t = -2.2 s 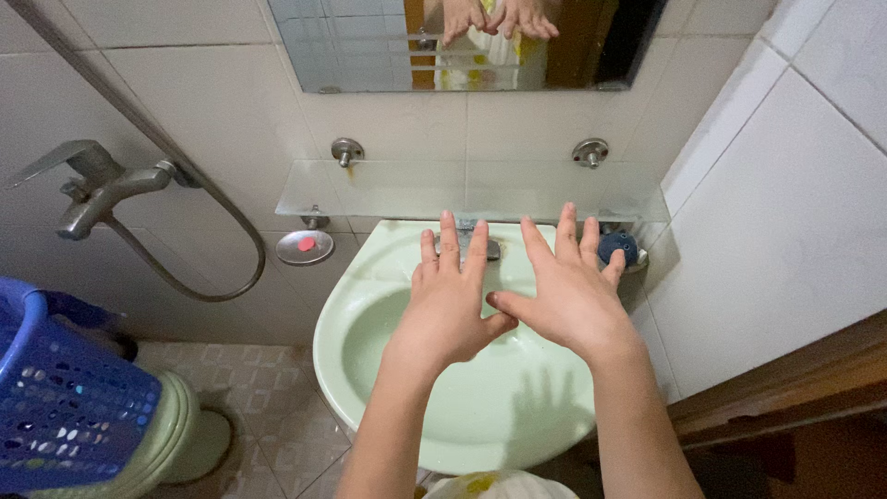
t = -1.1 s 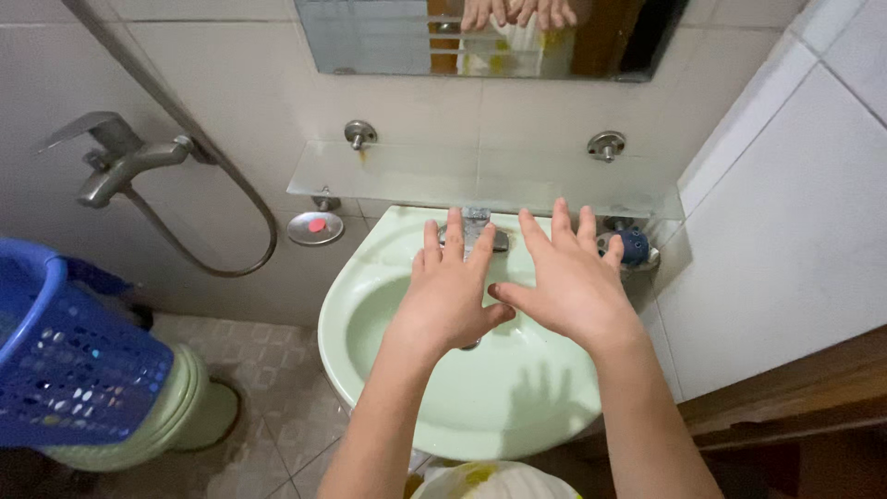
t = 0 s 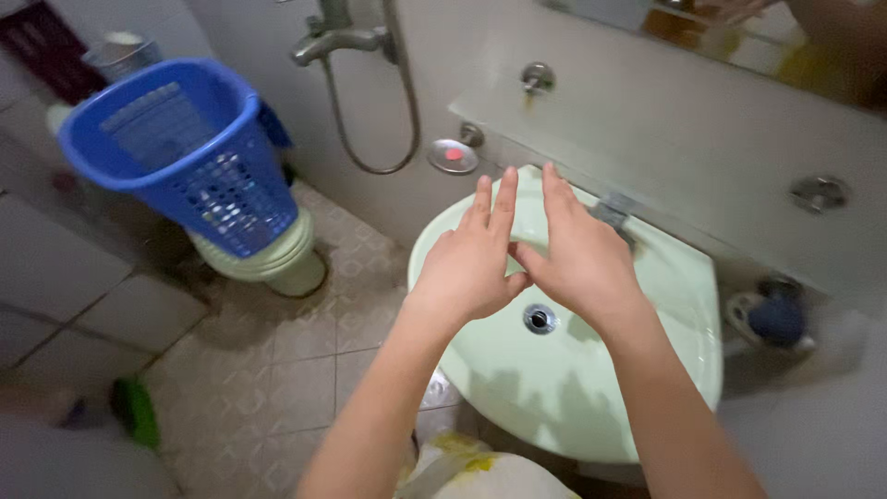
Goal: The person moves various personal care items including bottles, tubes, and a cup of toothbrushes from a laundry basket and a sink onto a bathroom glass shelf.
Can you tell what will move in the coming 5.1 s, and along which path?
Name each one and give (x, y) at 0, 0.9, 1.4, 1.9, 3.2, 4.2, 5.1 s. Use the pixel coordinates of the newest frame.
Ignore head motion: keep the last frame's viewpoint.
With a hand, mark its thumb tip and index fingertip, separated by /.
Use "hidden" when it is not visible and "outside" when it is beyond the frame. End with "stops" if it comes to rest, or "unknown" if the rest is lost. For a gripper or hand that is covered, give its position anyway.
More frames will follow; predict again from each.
clear plastic bottle with blue cap: hidden hidden hidden hidden (147, 123) (259, 218) (130, 58)
left hand: (525, 285)/(505, 177) (230, 216)/(217, 150) (173, 163)/(148, 115) (145, 90)/(131, 60) (159, 92)/(168, 81) (256, 205)/(260, 208) (122, 49)/(130, 43)
right hand: (514, 248)/(556, 167) (234, 195)/(245, 138) (161, 133)/(160, 105) (138, 65)/(128, 47) (149, 70)/(152, 52) (185, 101)/(187, 85) (131, 85)/(145, 53)

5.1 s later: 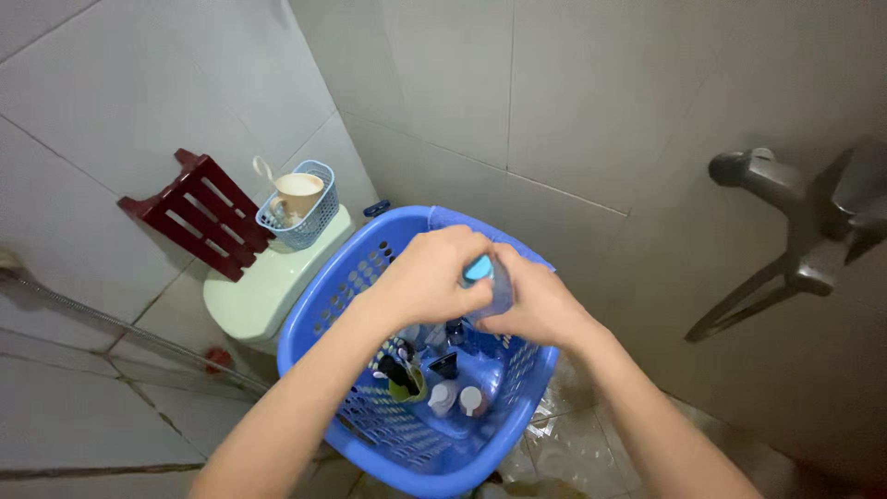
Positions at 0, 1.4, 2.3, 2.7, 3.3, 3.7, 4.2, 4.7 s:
clear plastic bottle with blue cap: (489, 290) (877, 312) hidden hidden outside outside hidden hidden
peach pump bottle: (471, 402) (551, 295) hidden hidden hidden hidden hidden outside
left hand: (487, 283)/(483, 258) (536, 311)/(533, 294) unknown
right hand: (482, 329)/(481, 254) (801, 358)/outside unknown

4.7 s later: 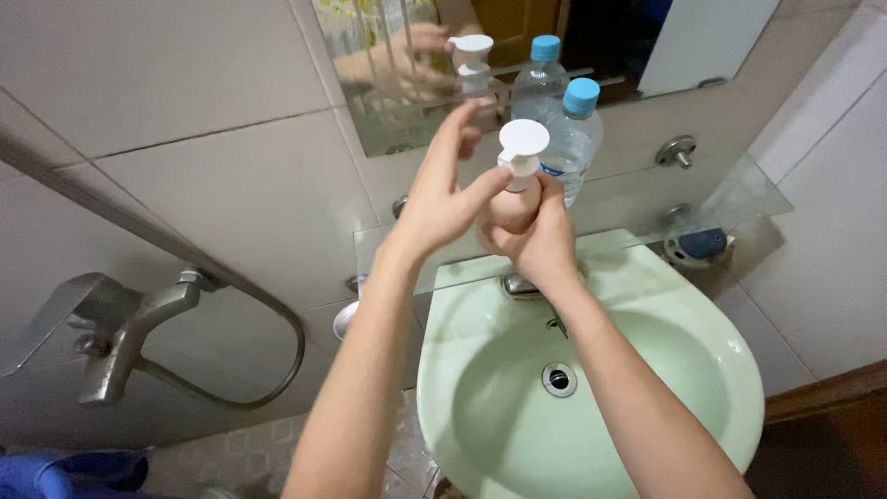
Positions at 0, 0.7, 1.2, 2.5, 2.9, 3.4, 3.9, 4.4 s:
peach pump bottle: (513, 201) (498, 193) (498, 191) hidden hidden hidden hidden hidden
left hand: (503, 180)/(472, 107) (508, 219)/(463, 170) (513, 218)/(466, 169) outside outside outside outside outside
right hand: (484, 224)/(531, 172) (500, 226)/(534, 161) (506, 222)/(530, 170) outside outside outside outside outside

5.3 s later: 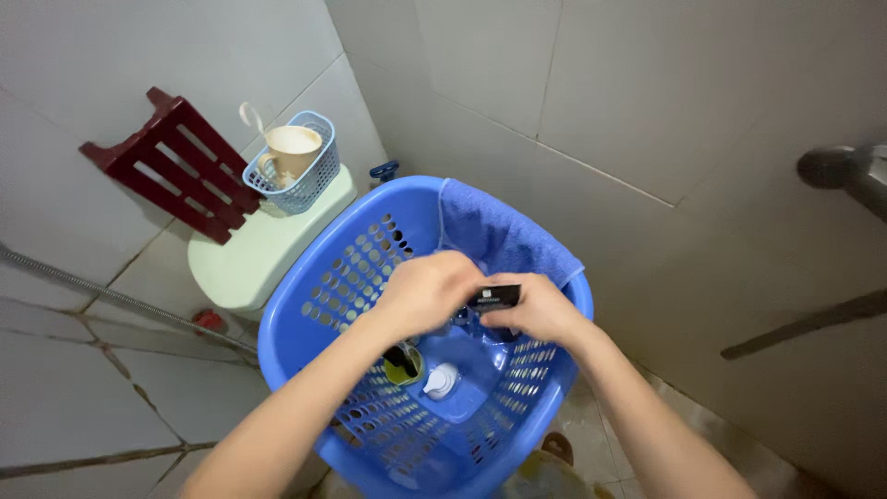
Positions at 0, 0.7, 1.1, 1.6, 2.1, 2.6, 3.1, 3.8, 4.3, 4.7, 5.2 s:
black Romano tube: (495, 302) (605, 258) (714, 265) outside hidden hidden hidden hidden hidden hidden hidden
white pump bottle: (441, 381) (448, 395) (459, 384) (659, 336) outside hidden hidden hidden hidden hidden hidden
left hand: (467, 278)/(466, 278) (439, 402)/(446, 393) (445, 386)/(454, 375) (626, 306)/(630, 273) outside unknown
right hand: (486, 324)/(476, 295) (565, 278)/(562, 241) (642, 283)/(643, 250) outside outside unknown

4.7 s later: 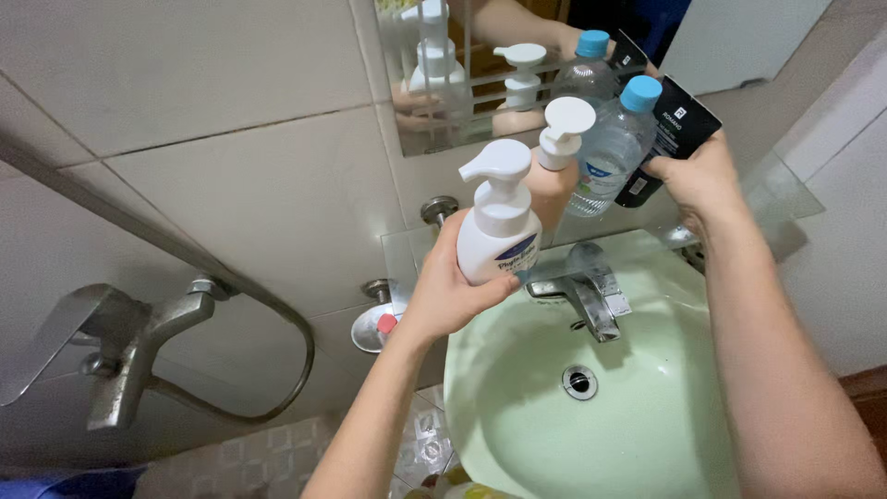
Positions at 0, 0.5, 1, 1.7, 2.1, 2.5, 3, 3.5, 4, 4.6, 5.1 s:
black Romano tube: (667, 141) (650, 154) stops
white pump bottle: (499, 233) (573, 245) (750, 205) (694, 162) (675, 158) (702, 157) stops
left hand: (512, 284)/(488, 211) (578, 304)/(562, 221) (724, 291)/(686, 181) (697, 301)/(664, 219) (666, 300)/(642, 227) (556, 353)/(534, 279) outside outside outside outside outside
right hand: (644, 165)/(669, 122) (625, 290)/(643, 210) (683, 234)/(767, 188) (679, 187)/(695, 129) (661, 194)/(689, 126) (660, 215)/(668, 194) outside/(99, 470) outside outside outside outside

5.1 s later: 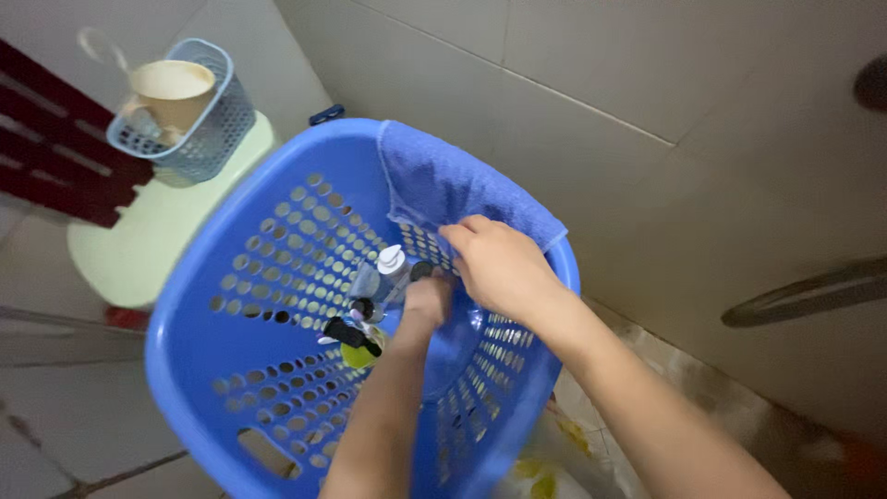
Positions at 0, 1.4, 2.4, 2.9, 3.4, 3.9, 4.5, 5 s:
blue toothpaste tube: hidden (467, 262) (664, 344) outside hidden hidden hidden hidden
grey scrub tube: (364, 283) (366, 284) (545, 313) hidden hidden hidden hidden hidden
left hand: (439, 295)/(443, 289) (398, 298)/(400, 296) (492, 290)/(499, 286) unknown
right hand: (458, 259)/(443, 234) (449, 277)/(452, 264) (614, 377)/(582, 334) outside unknown

